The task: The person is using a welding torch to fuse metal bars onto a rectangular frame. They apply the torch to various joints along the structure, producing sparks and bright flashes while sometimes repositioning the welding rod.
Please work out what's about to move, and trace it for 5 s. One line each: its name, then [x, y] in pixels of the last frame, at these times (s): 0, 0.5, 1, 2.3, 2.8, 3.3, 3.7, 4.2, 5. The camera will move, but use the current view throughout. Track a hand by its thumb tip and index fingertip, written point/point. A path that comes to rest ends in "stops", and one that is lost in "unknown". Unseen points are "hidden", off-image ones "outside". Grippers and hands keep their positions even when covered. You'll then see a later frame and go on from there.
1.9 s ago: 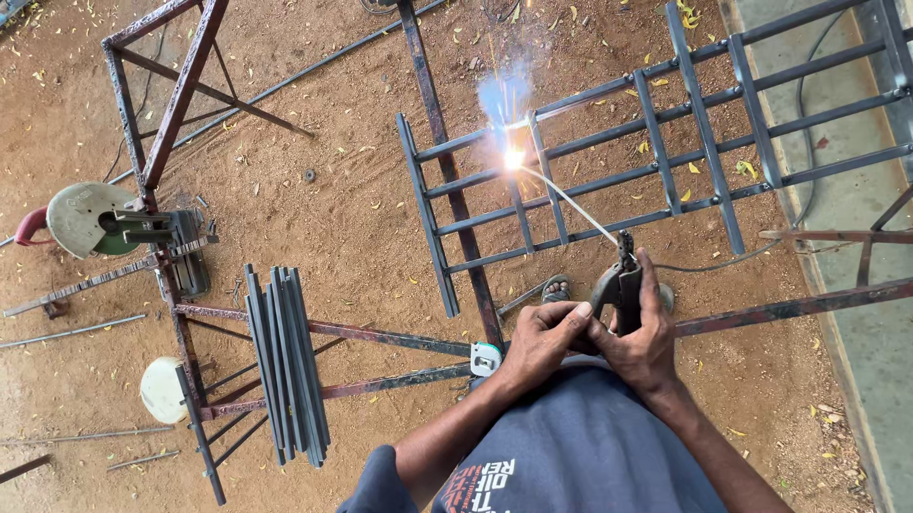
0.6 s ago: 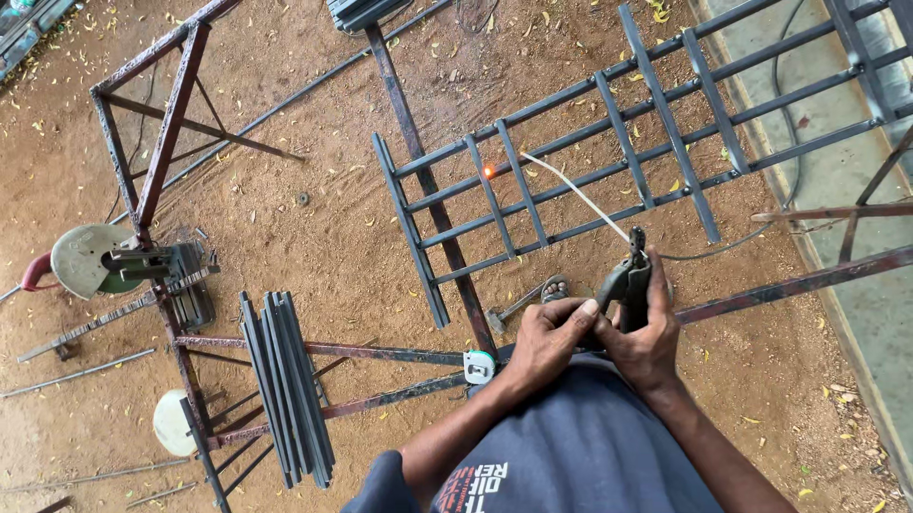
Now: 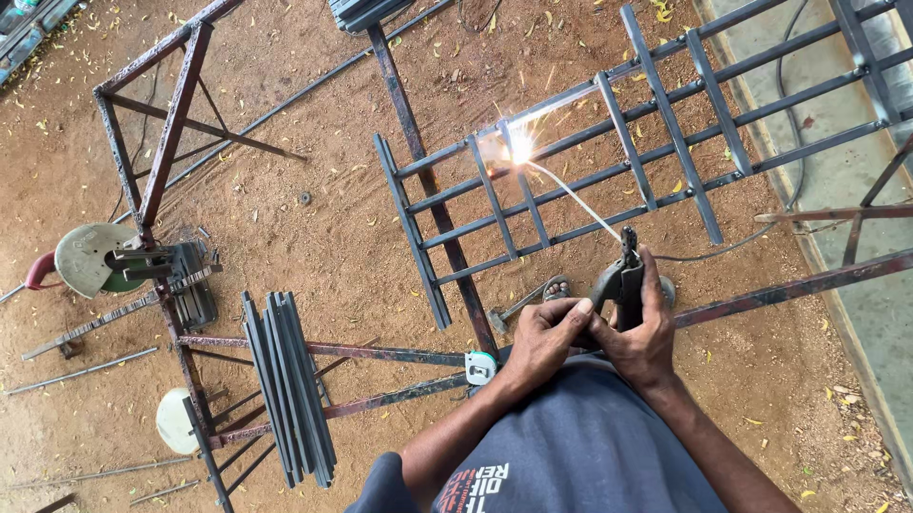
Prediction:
black welding electrode holder with rod: [623, 282] [623, 281] [623, 282] [608, 308] [605, 306] [608, 301] [609, 300] [615, 299] [619, 295]
left hand: [586, 306]/[596, 314] [587, 305]/[597, 313] [588, 305]/[599, 316] [587, 318]/[600, 320] [599, 314]/[613, 316] [601, 311]/[614, 313] [605, 312]/[618, 312] stops
right hand: [583, 320]/[649, 249] [584, 318]/[649, 249] [584, 319]/[649, 247] [621, 343]/[626, 294] [615, 338]/[605, 292] [617, 334]/[612, 288] [621, 333]/[612, 286] [623, 334]/[619, 284] [627, 330]/[625, 283]

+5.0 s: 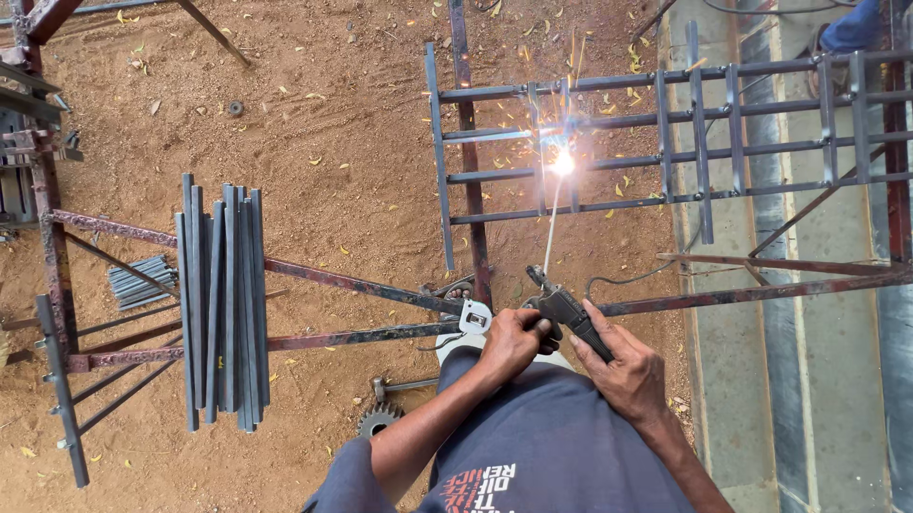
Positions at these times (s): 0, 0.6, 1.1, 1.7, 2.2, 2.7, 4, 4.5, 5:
black welding electrode holder with rod: [566, 311] [545, 315] [547, 315] [545, 314] [546, 313] [588, 316] [546, 344] stops
left hand: [546, 322]/[555, 326] [532, 326]/[542, 329] [532, 326]/[542, 333] [532, 325]/[542, 330] [532, 323]/[543, 328] [551, 340]/[551, 332] [524, 354]/[530, 349] stops
right hand: [574, 342]/[586, 300] [561, 345]/[567, 301] [559, 346]/[568, 302] [559, 346]/[567, 302] [560, 345]/[568, 302] [587, 338]/[598, 312] [556, 366]/[566, 338] [556, 367]/[569, 330] [553, 369]/[565, 329]

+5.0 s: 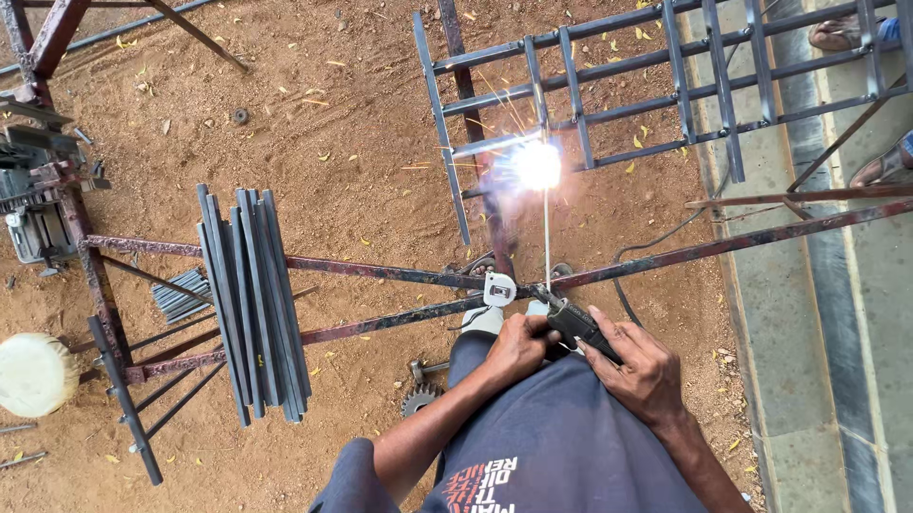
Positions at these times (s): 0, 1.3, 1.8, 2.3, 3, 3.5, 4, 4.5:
black welding electrode holder with rod: [575, 322] [575, 316] [575, 323] [573, 315] [569, 310] [564, 310] [562, 311] [590, 272]
left hand: [555, 336]/[565, 330] [614, 290]/[612, 303] [604, 293]/[600, 297] [555, 326]/[563, 328] [553, 321]/[561, 325] [548, 322]/[555, 325] [546, 321]/[555, 325] [553, 300]/[555, 297]
right hand: [589, 349]/[596, 307] [580, 352]/[593, 310] [605, 333]/[629, 301] [587, 344]/[601, 306] [581, 338]/[594, 302] [574, 336]/[587, 301] [573, 335]/[587, 299] [592, 296]/[599, 270]

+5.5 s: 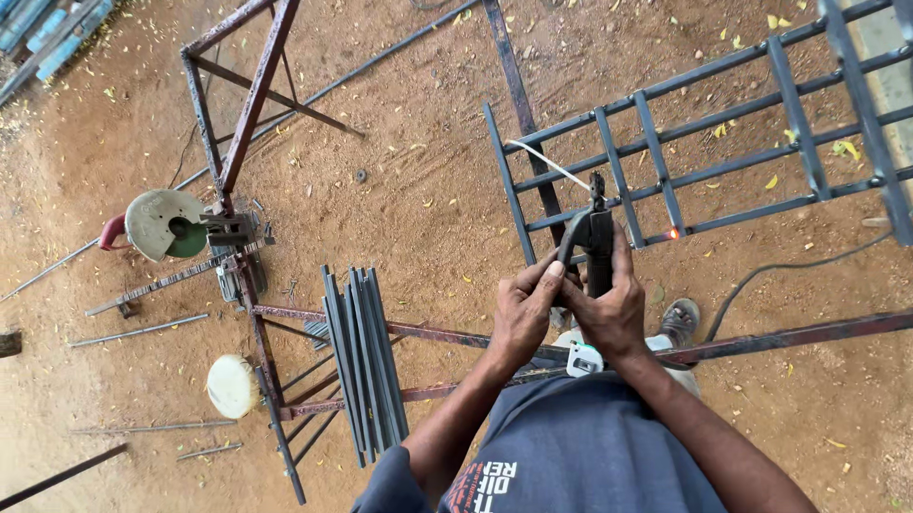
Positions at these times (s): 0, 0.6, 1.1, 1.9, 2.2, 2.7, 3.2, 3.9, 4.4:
black welding electrode holder with rod: [593, 239] [590, 241] [592, 244] [582, 249] [581, 248] [581, 249] [602, 273] [599, 283] [600, 284]
left hand: [558, 268]/[569, 249] [555, 273]/[563, 255] [556, 276]/[564, 257] [549, 279]/[557, 264] [549, 278]/[555, 264] [546, 279]/[553, 261] [572, 303]/[579, 294] [571, 311]/[576, 302] [573, 311]/[580, 307]
right hand: [554, 281]/[617, 222] [552, 283]/[608, 224] [550, 285]/[608, 225] [544, 293]/[608, 230] [543, 293]/[604, 229] [543, 292]/[599, 229] [567, 319]/[630, 251] [566, 329]/[624, 263] [568, 330]/[629, 261]

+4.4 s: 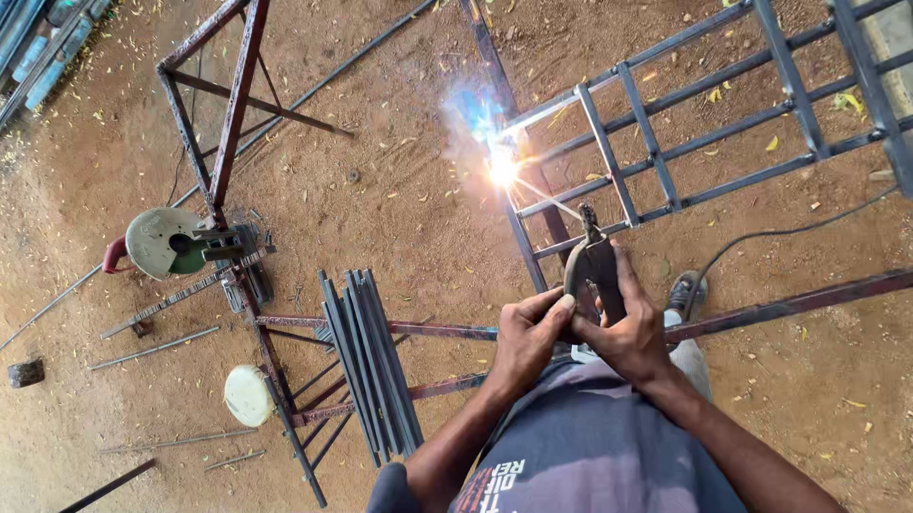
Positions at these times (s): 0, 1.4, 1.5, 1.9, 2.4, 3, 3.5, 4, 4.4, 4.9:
black welding electrode holder with rod: [595, 269] [601, 280] [599, 276] [596, 275] [593, 276] [596, 275] [596, 275] [606, 277] [611, 295] [607, 293]
left hand: [569, 301]/[578, 294] [576, 310]/[582, 305] [576, 308]/[583, 306] [572, 305]/[579, 307] [571, 308]/[579, 306] [574, 306]/[580, 302] [575, 303]/[580, 301] [583, 312]/[585, 305] [590, 331]/[591, 326] [586, 327]/[593, 323]
right hand: [568, 319]/[624, 243] [578, 331]/[626, 252] [578, 329]/[625, 250] [575, 324]/[619, 248] [571, 325]/[620, 249] [572, 326]/[616, 250] [575, 322]/[614, 248] [587, 331]/[631, 253] [594, 352]/[635, 269] [587, 349]/[628, 268]

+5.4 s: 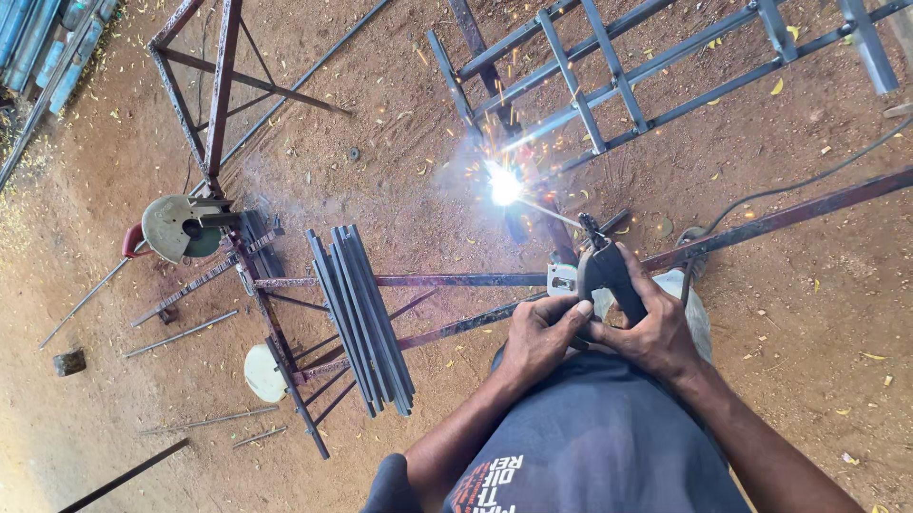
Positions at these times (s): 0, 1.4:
black welding electrode holder with rod: [605, 271] [880, 248]
left hand: [584, 308]/[591, 305] [614, 306]/[617, 310]
right hand: [588, 329]/[626, 241] [850, 276]/[876, 263]

